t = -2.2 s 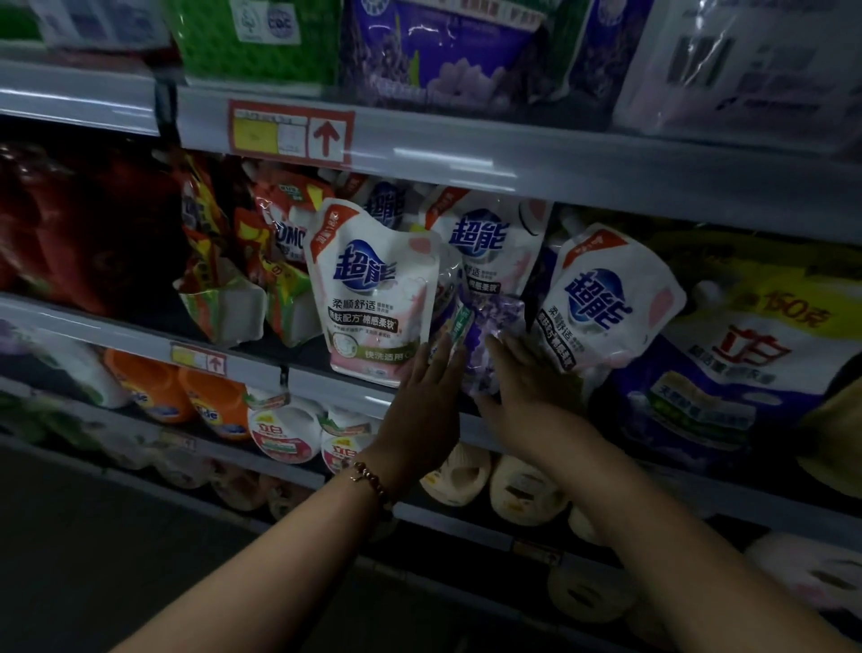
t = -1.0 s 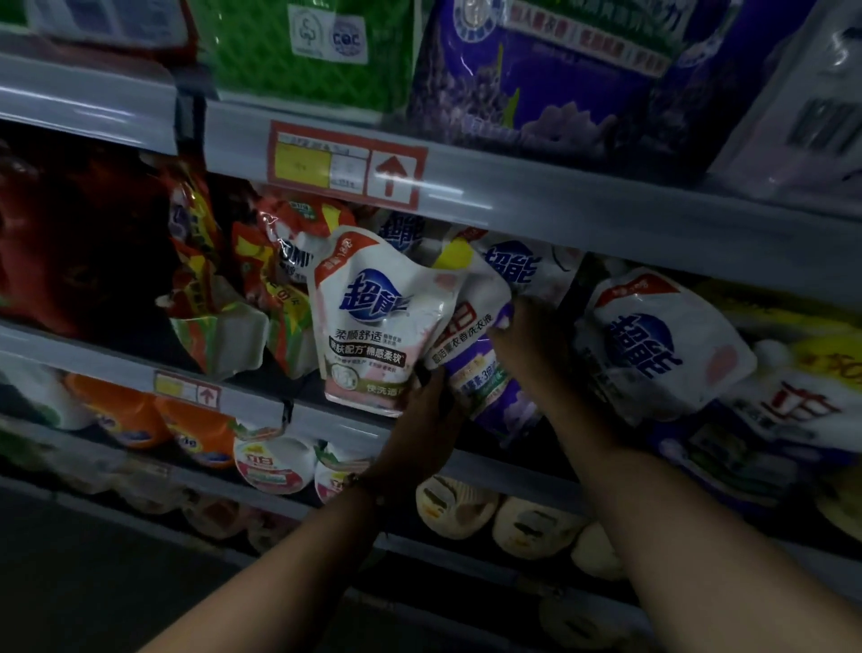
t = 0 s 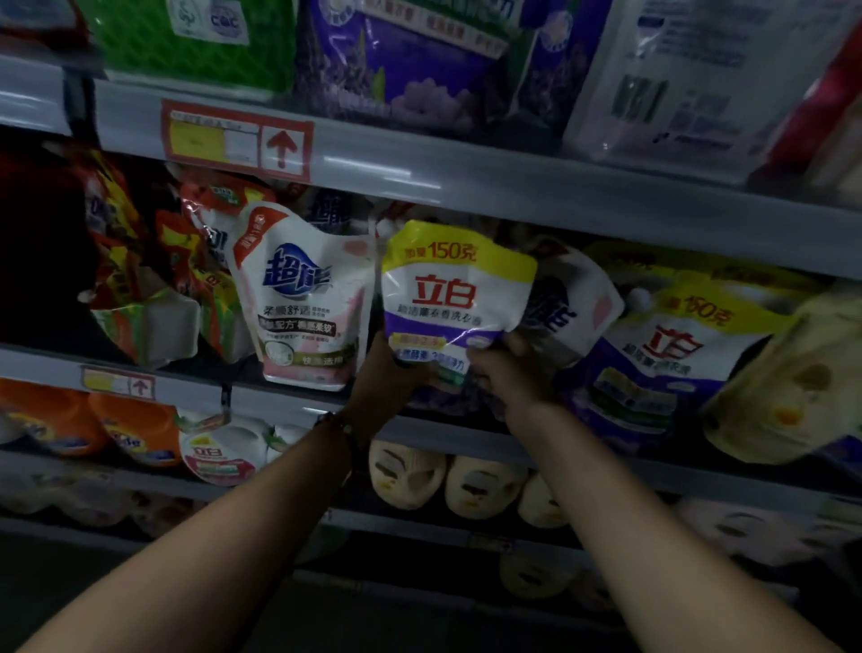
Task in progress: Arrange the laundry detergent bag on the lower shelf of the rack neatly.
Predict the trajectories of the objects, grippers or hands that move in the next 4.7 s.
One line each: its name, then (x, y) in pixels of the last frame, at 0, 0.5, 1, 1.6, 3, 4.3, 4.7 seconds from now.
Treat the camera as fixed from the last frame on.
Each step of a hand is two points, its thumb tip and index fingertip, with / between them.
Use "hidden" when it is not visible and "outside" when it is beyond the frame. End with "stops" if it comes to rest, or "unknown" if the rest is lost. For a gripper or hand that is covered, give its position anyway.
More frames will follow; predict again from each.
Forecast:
red OMO detergent pouch: (141, 310) (141, 310) (141, 310) (141, 310) (89, 289) (47, 254) (52, 248)
left hand: (436, 371)/(422, 340) (428, 387)/(405, 331) (410, 463)/(386, 409) (387, 488)/(346, 423) (28, 357)/(16, 302) unknown
right hand: (462, 349)/(473, 330) (451, 377)/(456, 347) (457, 426)/(471, 376) (431, 480)/(444, 403) (61, 298)/(91, 285) (23, 277)/(42, 270) (30, 272)/(50, 273)

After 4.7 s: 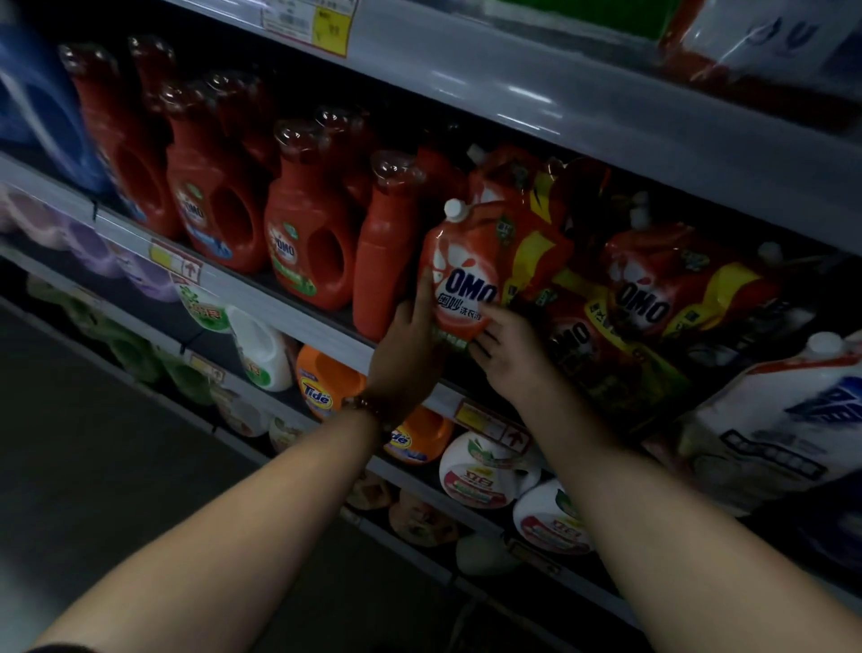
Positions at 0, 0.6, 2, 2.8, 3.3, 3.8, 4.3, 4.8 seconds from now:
red OMO detergent pouch: (593, 347) (593, 347) (581, 337) (603, 370) (639, 357) (635, 354) (659, 368) (659, 368)
left hand: (446, 347)/(427, 265) (462, 363)/(447, 295) (576, 456)/(586, 380) (600, 448)/(593, 395) (633, 415)/(618, 357) (575, 395)/(606, 355) (582, 486)/(576, 401) outside
right hand: (475, 307)/(469, 303) (460, 346)/(487, 297) (589, 371)/(633, 322) (629, 360)/(623, 396) (660, 381)/(646, 408) (601, 400)/(602, 387) (632, 495)/(677, 418) outside

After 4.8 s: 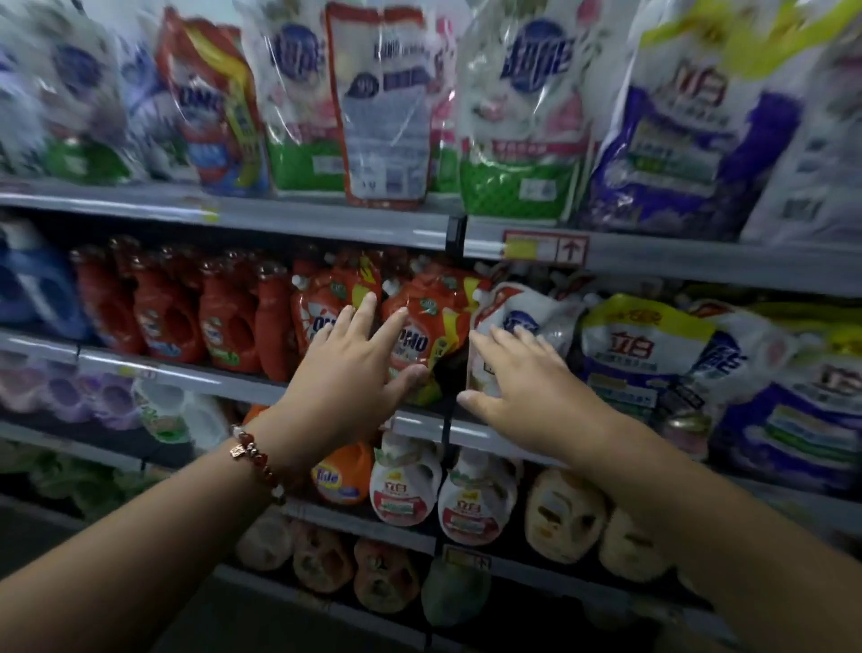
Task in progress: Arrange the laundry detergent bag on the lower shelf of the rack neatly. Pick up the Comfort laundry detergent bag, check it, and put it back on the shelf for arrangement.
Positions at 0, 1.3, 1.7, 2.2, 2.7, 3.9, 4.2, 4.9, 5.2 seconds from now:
left hand: (425, 361)/(402, 296) outside outside outside outside outside outside outside outside
right hand: (455, 385)/(469, 319) outside outside outside outside outside outside outside outside

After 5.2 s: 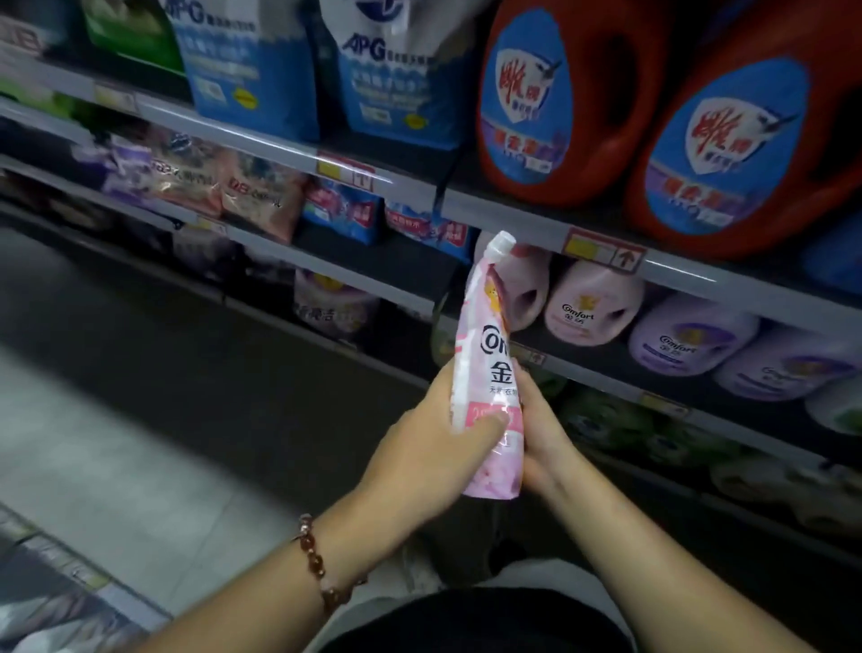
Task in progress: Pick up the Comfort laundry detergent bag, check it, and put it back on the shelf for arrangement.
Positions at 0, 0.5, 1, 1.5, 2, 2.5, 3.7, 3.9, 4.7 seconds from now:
pink Comfort pouch: (488, 370) (469, 406) (461, 404) (487, 405) (577, 289) outside outside outside outside
left hand: (504, 412)/(496, 348) (460, 420)/(468, 404) (451, 411)/(486, 420) (480, 432)/(471, 399) (565, 327)/(548, 251) outside outside outside unknown
right hand: (496, 361)/(462, 376) (479, 419)/(483, 384) (434, 427)/(483, 337) (488, 443)/(504, 388) (573, 335)/(589, 291) unknown

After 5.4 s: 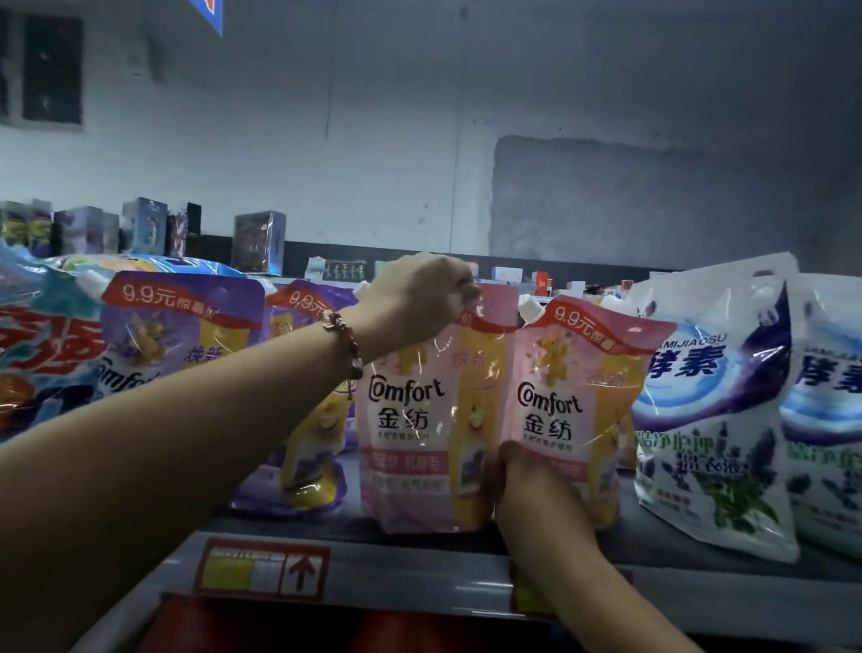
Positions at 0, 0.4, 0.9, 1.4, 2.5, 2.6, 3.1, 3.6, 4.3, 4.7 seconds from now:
pink Comfort pouch: (431, 411) (439, 433) (439, 433) (439, 433) (451, 410) (451, 413) stops
purple Comfort pouch: (303, 404) (303, 404) (303, 404) (303, 404) (303, 404) (303, 404) (292, 395) (289, 394) (275, 402) (273, 399)
pink Comfort pouch: (576, 411) (576, 411) (570, 413) (589, 419) (593, 439) stops
purple Comfort pouch: (175, 357) (175, 357) (175, 357) (175, 357) (175, 357) (175, 357) (175, 357) (175, 357) (174, 388) (160, 384)
left hand: (475, 282)/(458, 296) (561, 290)/(551, 266) (585, 309)/(567, 322) (609, 304)/(587, 314) (363, 339)/(359, 281) (296, 362)/(295, 301) (209, 443)/(205, 350) (206, 448)/(201, 357) (139, 491)/(174, 393) (190, 468)/(226, 380)
right hand: (499, 466)/(491, 476) (574, 444)/(578, 449) (621, 471)/(631, 503) (672, 481)/(660, 496) (487, 299)/(488, 307) (490, 300)/(489, 307) (279, 330)/(316, 305) (306, 298)/(311, 294) (167, 273)/(194, 289) (300, 320)/(309, 294)

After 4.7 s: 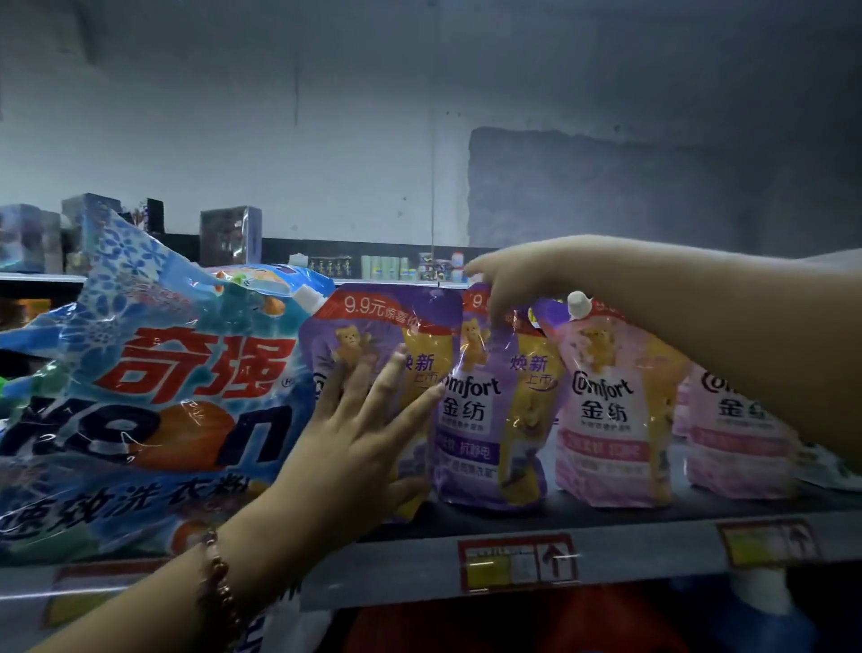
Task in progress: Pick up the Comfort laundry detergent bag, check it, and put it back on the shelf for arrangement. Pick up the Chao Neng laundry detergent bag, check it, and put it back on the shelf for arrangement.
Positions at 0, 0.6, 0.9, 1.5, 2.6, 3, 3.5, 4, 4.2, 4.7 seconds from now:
purple Comfort pouch: (496, 401) (500, 402) (501, 403) (606, 391) hidden hidden hidden hidden hidden hidden
purple Comfort pouch: (381, 397) (371, 395) (379, 393) (549, 397) hidden hidden hidden hidden hidden hidden
left hand: (432, 477)/(430, 387) (424, 467)/(427, 376) (440, 451)/(430, 384) (835, 447)/(744, 349) outside outside outside outside outside outside
right hand: (486, 324)/(471, 297) (523, 302)/(503, 315) (511, 319)/(486, 297) (836, 457)/(784, 365) outside outside outside outside outside outside

